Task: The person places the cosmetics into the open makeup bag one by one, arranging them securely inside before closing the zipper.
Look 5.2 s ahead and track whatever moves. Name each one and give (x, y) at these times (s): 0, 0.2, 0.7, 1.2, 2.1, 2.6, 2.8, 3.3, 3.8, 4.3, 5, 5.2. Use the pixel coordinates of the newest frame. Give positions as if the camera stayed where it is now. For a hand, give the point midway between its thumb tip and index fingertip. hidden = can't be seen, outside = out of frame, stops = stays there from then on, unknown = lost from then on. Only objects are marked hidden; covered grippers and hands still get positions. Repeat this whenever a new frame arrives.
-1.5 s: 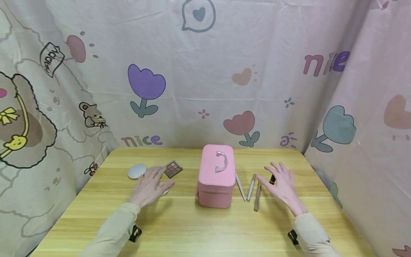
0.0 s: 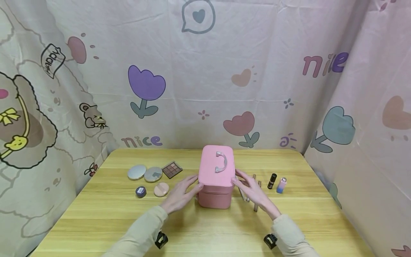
left hand: (196, 181) (197, 181) (197, 184) (196, 184) (200, 177) (206, 172) (209, 170) (215, 169) (222, 166) (209, 167) (194, 177) (195, 177)
right hand: (231, 176) (230, 176) (229, 176) (227, 174) (231, 174) (237, 173) (239, 171) (237, 169) (238, 166) (246, 164) (254, 162) (255, 162)

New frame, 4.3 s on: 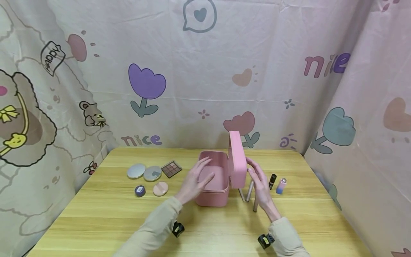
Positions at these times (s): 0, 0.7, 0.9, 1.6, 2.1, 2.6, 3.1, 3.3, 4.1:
left hand: (209, 167) (193, 176) (194, 177) (188, 175) (167, 166) (166, 169) (165, 173) (165, 173) (171, 166)
right hand: (246, 164) (254, 162) (255, 162) stops

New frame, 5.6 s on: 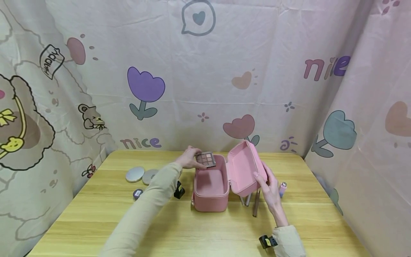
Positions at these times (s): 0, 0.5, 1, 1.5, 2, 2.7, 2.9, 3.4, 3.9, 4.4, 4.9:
eyeshadow palette: (205, 160) (213, 164) (214, 166) (215, 168) (212, 178) stops
left hand: (199, 162) (206, 165) (208, 166) (208, 168) (208, 167) (203, 156) (195, 155) (171, 159) (157, 171) (147, 174) (150, 182)

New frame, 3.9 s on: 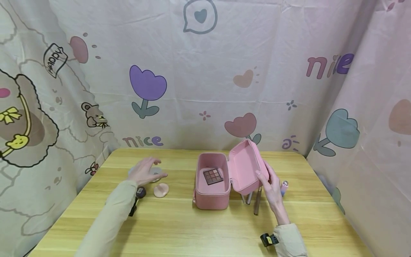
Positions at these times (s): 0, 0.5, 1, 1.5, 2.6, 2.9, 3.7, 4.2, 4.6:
round silver compact: (154, 173) (154, 173) (155, 173) (155, 173) (160, 167) (163, 165) (172, 156) (184, 154) (193, 154)
left hand: (158, 169) (149, 172) (152, 180) (152, 181) (157, 167) (160, 164) (169, 162) (181, 157) (190, 156)

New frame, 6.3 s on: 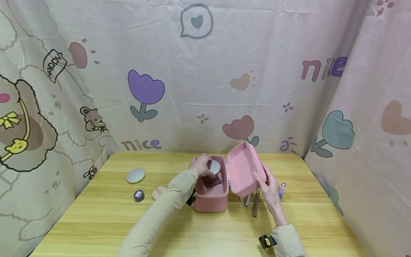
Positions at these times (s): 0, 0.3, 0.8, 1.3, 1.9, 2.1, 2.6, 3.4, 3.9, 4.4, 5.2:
round silver compact: (213, 167) (213, 168) (215, 168) (212, 179) stops
left hand: (209, 173) (209, 173) (208, 174) (209, 167) (200, 159) (191, 157) (158, 156) (129, 177) (130, 178) (131, 179) (134, 177)

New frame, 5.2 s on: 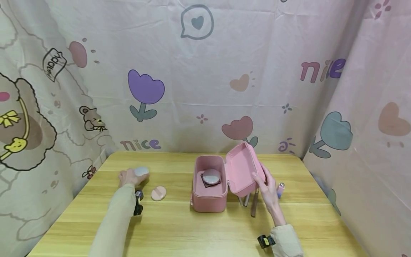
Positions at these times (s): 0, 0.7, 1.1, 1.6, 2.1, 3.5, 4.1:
round silver compact: (141, 172) (160, 164) (170, 160) (182, 156) (195, 156) (212, 166) (214, 168)
left hand: (134, 177) (156, 168) (166, 164) (178, 159) (190, 158) (207, 171) (209, 173)

